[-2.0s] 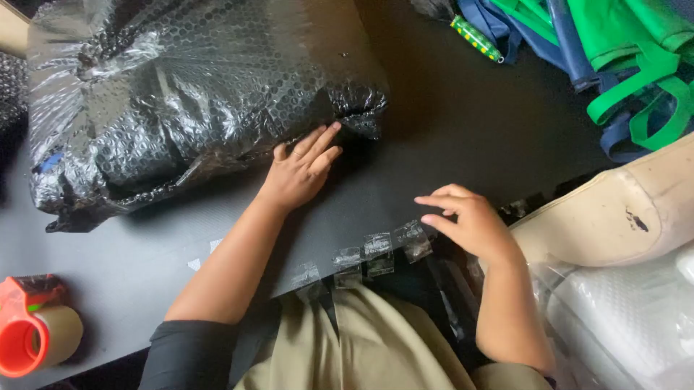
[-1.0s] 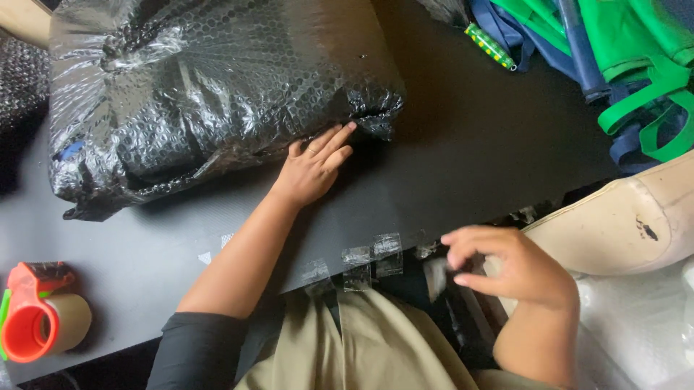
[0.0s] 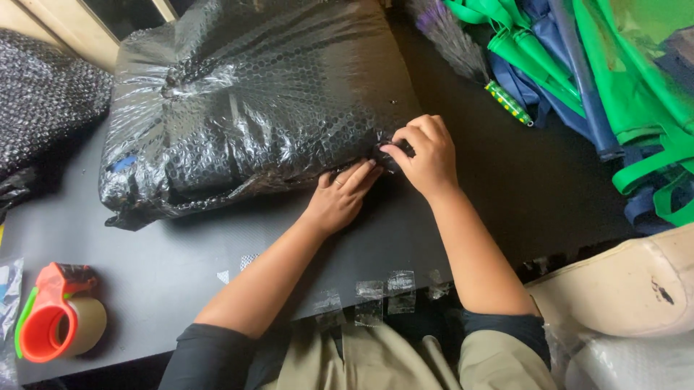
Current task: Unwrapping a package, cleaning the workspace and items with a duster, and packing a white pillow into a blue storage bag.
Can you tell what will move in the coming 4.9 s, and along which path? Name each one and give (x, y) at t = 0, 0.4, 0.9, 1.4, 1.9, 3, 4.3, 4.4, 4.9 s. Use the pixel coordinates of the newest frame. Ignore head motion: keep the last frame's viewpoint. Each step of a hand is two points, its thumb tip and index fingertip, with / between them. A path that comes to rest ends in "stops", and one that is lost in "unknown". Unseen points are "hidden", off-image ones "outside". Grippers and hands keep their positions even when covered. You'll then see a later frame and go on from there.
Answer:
black bubble-wrapped package: (260, 103) (260, 103) (260, 103) (271, 103) (278, 100) (244, 131) (328, 167) (330, 154) (311, 177)
left hand: (357, 194)/(377, 173) (358, 196)/(380, 176) (359, 200)/(381, 179) (372, 201)/(384, 179) (395, 216)/(390, 173) (300, 296)/(307, 269) (287, 286)/(302, 236) (250, 256)/(276, 228) (292, 255)/(311, 222)
right hand: (385, 146)/(397, 140) (387, 169)/(384, 147) (388, 172)/(384, 147) (427, 133)/(441, 103) (416, 139)/(411, 130) (417, 133)/(427, 109) (390, 290)/(383, 258) (409, 298)/(403, 243) (375, 282)/(369, 275)

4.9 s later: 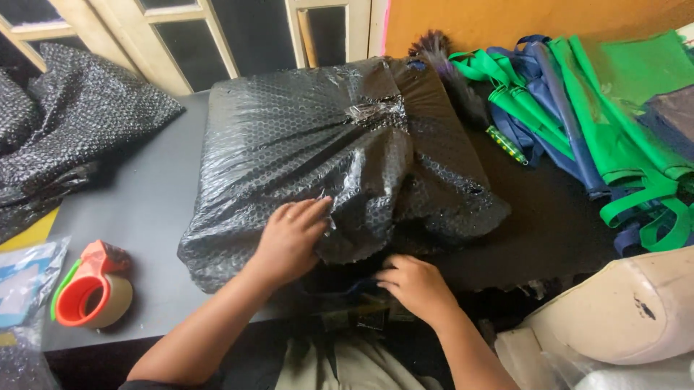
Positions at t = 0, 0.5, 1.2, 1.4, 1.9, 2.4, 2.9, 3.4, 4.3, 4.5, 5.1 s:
black bubble-wrapped package: (338, 173) (343, 166) (340, 167) (341, 164) (343, 171) (345, 169) (344, 166) (344, 167) (339, 164) (338, 161) (339, 156)
left hand: (310, 251)/(330, 223) (294, 197)/(307, 191) (326, 253)/(348, 220) (325, 255)/(345, 226) (333, 283)/(359, 245) (332, 283)/(352, 243) (331, 257)/(341, 235) (342, 266)/(341, 263) (335, 249)/(337, 249) (345, 262)/(340, 230) (322, 219)/(323, 216)
right hand: (382, 286)/(376, 280) (368, 181)/(371, 174) (424, 223)/(443, 183) (440, 219)/(445, 210) (407, 254)/(402, 243) (419, 231)/(430, 243) (379, 246)/(379, 239) (389, 245)/(384, 243) (385, 252)/(378, 239) (378, 230)/(382, 233) (376, 208)/(379, 207)

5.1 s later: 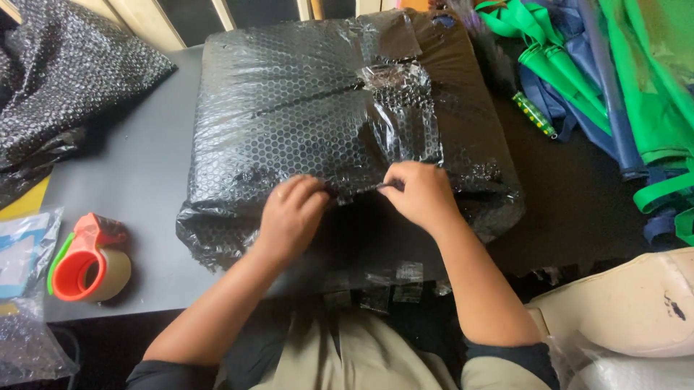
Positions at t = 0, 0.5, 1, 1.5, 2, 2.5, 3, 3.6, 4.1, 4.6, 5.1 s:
black bubble-wrapped package: (345, 130) (347, 124) (345, 127) (349, 129) (349, 129) (349, 129) (349, 129) (349, 129) (349, 129) (356, 123) (366, 122)
clear tape strip: (409, 283) (409, 283) (409, 283) (409, 283) (410, 283) (404, 281) (391, 249) (354, 177) (354, 175) hidden hidden
left hand: (325, 200)/(327, 197) (353, 244)/(354, 239) (343, 222)/(350, 200) (339, 216)/(349, 195) (338, 213)/(350, 195) (342, 214)/(350, 194) (338, 213)/(350, 194) (333, 213)/(350, 193) (332, 211)/(347, 188) (201, 188)/(184, 163) (231, 246)/(238, 212)
right hand: (384, 189)/(387, 188) (386, 186)/(396, 170) (386, 188)/(400, 170) (456, 281)/(458, 281) (418, 290)/(420, 290) (413, 291)/(420, 299) (392, 256)/(399, 248) (356, 189)/(367, 185) (356, 189)/(352, 172) (359, 189)/(351, 169) (296, 251)/(285, 246)

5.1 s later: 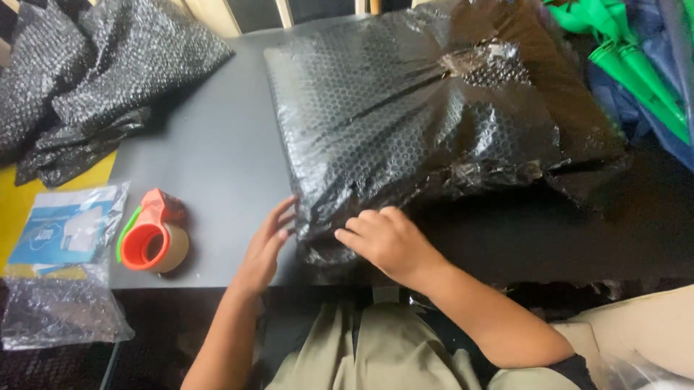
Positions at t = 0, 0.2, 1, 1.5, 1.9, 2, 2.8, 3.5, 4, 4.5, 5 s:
left hand: (287, 228)/(293, 197) (291, 254)/(282, 238) (351, 241)/(361, 227) (335, 223)/(340, 220) (326, 221)/(327, 221) (325, 220)/(320, 209) (325, 211)/(325, 200) (323, 208)/(323, 196) stops
right hand: (350, 239)/(340, 232) (362, 247)/(356, 240) (363, 257)/(368, 264) (355, 246)/(353, 221) (367, 202)/(368, 204) (361, 197)/(361, 196) (362, 195)/(379, 176) (431, 273)/(414, 276) (423, 272)/(427, 273) (447, 292)/(447, 296) (404, 253)/(409, 253)

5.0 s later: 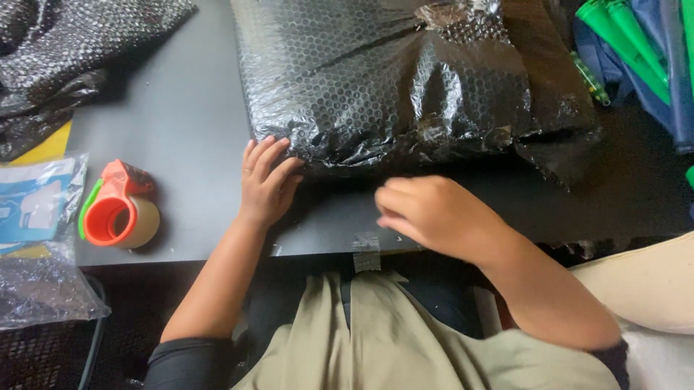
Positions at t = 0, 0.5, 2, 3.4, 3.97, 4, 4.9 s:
black bubble-wrapped package: (410, 67) (410, 67) (381, 75) (392, 61) (391, 63) (392, 64) (378, 65)
left hand: (300, 173)/(300, 160) (301, 174)/(296, 156) (240, 137)/(227, 129) (482, 189)/(477, 185) (483, 169)/(470, 160) (485, 171)/(472, 159) (444, 166)/(463, 146)
right hand: (384, 217)/(389, 216) (303, 137)/(300, 146) (451, 166)/(460, 138) (457, 225)/(471, 182) (490, 161)/(499, 159) (490, 159)/(499, 158) (393, 273)/(393, 262)

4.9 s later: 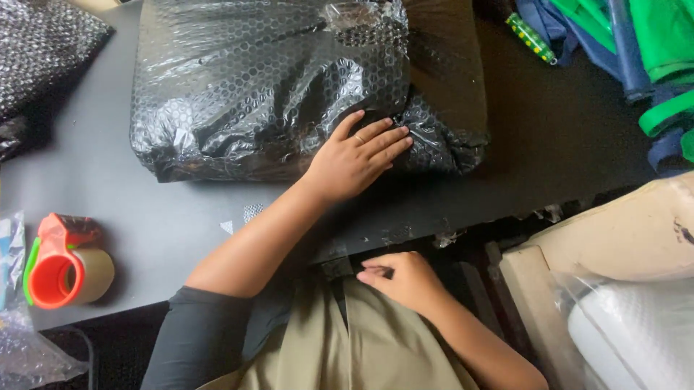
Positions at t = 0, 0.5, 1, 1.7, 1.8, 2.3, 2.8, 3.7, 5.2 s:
black bubble-wrapped package: (309, 70) (309, 70) (309, 70) (309, 70) (309, 70) (309, 70) (309, 70) (326, 73) (311, 92)
feather duster with green handle: (504, 13) (504, 13) (504, 13) (504, 13) (504, 13) (504, 13) (504, 13) outside outside
clear tape strip: (336, 262) (330, 257) (396, 199) (430, 136) (430, 136) (432, 127) hidden hidden hidden
left hand: (395, 162)/(409, 139) (389, 159)/(409, 139) (384, 159)/(406, 141) (406, 184)/(421, 155) (402, 182)/(416, 155) (401, 181)/(416, 155) (396, 183)/(416, 157) (186, 112)/(161, 92) (156, 128)/(135, 97)
right hand: (364, 277)/(364, 265) (330, 273)/(340, 281) (401, 221)/(408, 218) (428, 149)/(447, 148) (427, 151)/(445, 149) (427, 155)/(423, 150) (433, 152)/(426, 119) (548, 8)/outside outside

